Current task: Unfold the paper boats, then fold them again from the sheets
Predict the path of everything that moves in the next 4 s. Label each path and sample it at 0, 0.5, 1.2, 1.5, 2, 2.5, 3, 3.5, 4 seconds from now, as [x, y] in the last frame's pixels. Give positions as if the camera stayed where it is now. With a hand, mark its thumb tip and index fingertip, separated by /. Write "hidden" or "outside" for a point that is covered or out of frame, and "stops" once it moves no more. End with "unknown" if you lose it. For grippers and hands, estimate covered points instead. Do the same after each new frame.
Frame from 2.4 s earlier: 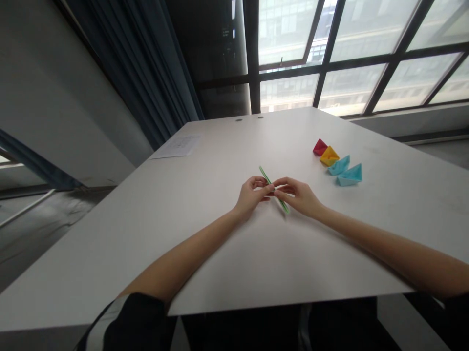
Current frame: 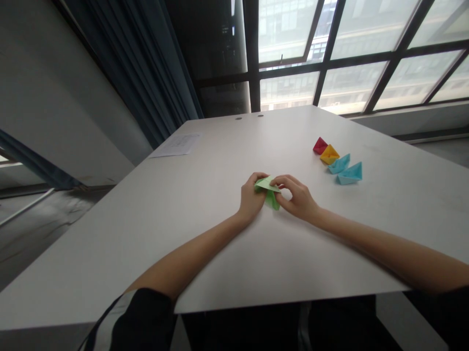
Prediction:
left hand: [268, 188]/[270, 178] [261, 195]/[274, 189] [266, 197]/[268, 194] [268, 200]/[270, 195] [268, 203]/[266, 199] [262, 192]/[267, 183] [264, 197]/[271, 199] [254, 199]/[261, 203] [255, 199]/[265, 195]
right hand: [279, 195]/[271, 187] [281, 192]/[276, 190] [280, 199]/[273, 196] [282, 202]/[274, 193] [282, 197]/[278, 198] [282, 189]/[279, 191] [282, 194]/[273, 196] [289, 196]/[282, 201] [289, 199]/[281, 201]

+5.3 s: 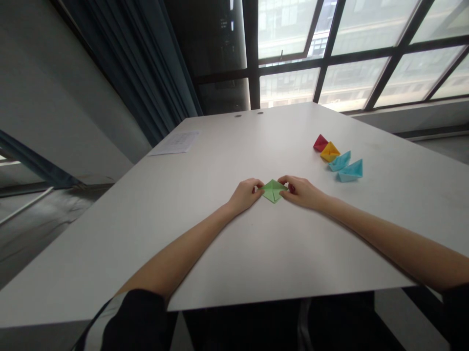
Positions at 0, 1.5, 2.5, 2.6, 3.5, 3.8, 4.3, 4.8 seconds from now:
left hand: [262, 191]/[264, 190] [274, 199]/[274, 196] [272, 197]/[264, 188] [271, 196]/[265, 193] [272, 186]/[269, 185] [265, 185]/[270, 179] [262, 195]/[274, 192] [269, 195]/[269, 189]
right hand: [284, 193]/[278, 185] [280, 196]/[276, 195] [280, 194]/[281, 192] [279, 192]/[281, 191] [275, 193]/[277, 186] [281, 187]/[275, 179] [287, 193]/[275, 192] [280, 195]/[276, 195]

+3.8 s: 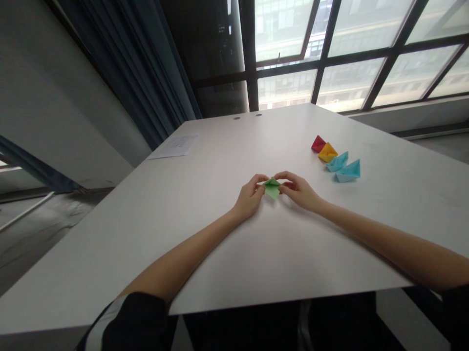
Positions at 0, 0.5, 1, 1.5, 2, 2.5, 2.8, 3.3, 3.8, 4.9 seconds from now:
green paper boat: [272, 188] [273, 196] [270, 195] [272, 191] [273, 192] [271, 191] [271, 192] [272, 196] [272, 199] [276, 182]
left hand: [264, 187]/[269, 181] [261, 197]/[273, 194] [268, 197]/[268, 191] [269, 193]/[271, 187] [271, 184]/[272, 184] [267, 180]/[265, 181] [268, 182]/[267, 183] [271, 184]/[271, 186] [274, 188]/[274, 190] [273, 186]/[273, 179]
right hand: [279, 188]/[273, 181] [286, 194]/[274, 193] [279, 197]/[275, 197] [277, 193]/[275, 188] [277, 184]/[276, 184] [278, 181]/[279, 183] [278, 182]/[278, 185] [277, 185]/[276, 187] [277, 189]/[276, 187] [280, 177]/[281, 178]

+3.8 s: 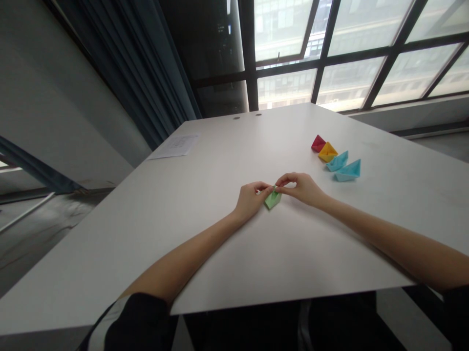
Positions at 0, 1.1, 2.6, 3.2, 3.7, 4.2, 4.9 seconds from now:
green paper boat: [273, 199] [277, 181] [274, 190] [279, 191] [280, 198] [269, 185] [279, 195]
left hand: [274, 188]/[274, 190] [273, 186]/[273, 178] [276, 187]/[276, 187] [280, 193]/[276, 196] [279, 194]/[276, 197] [267, 181]/[266, 185] [273, 191]/[272, 191]
right hand: [277, 189]/[277, 187] [280, 177]/[281, 178] [278, 179]/[279, 178] [277, 183]/[277, 182] [277, 183]/[278, 186] [276, 185]/[276, 184] [283, 194]/[282, 195]

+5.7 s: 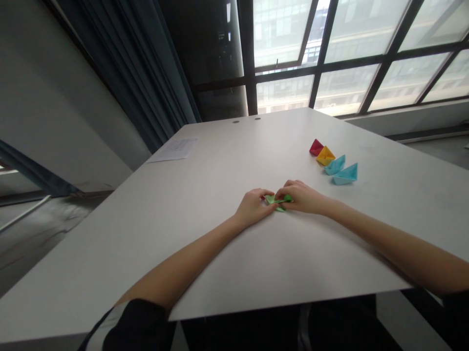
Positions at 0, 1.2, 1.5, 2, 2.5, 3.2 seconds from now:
green paper boat: [279, 202] [351, 151] [345, 155] [349, 155] stops
left hand: [277, 205]/[275, 196] [274, 205]/[266, 190] [274, 206]/[266, 189] [273, 205]/[265, 190] [258, 196]/[253, 181] unknown
right hand: [281, 204]/[276, 202] [345, 153]/[349, 150] [343, 158]/[345, 156] [331, 142]/[332, 142] [279, 192]/[273, 176] [279, 194]/[273, 178]

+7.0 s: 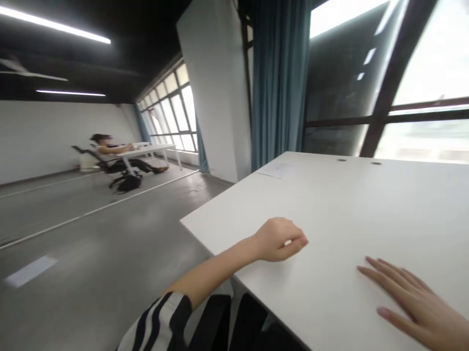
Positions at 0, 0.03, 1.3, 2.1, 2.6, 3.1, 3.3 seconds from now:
light blue paper boat: outside outside outside outside [411, 253] [405, 242] [405, 243]
left hand: [304, 244]/[300, 250] [317, 244]/[311, 249] [361, 239]/[355, 225] [362, 240]/[360, 228] [415, 262]/[399, 228] [393, 245]/[397, 233] [390, 243]/[397, 238]
right hand: [386, 315]/[365, 273] [386, 315]/[365, 273] outside outside [404, 252]/[410, 256] [402, 247]/[410, 250] [399, 243]/[410, 250]

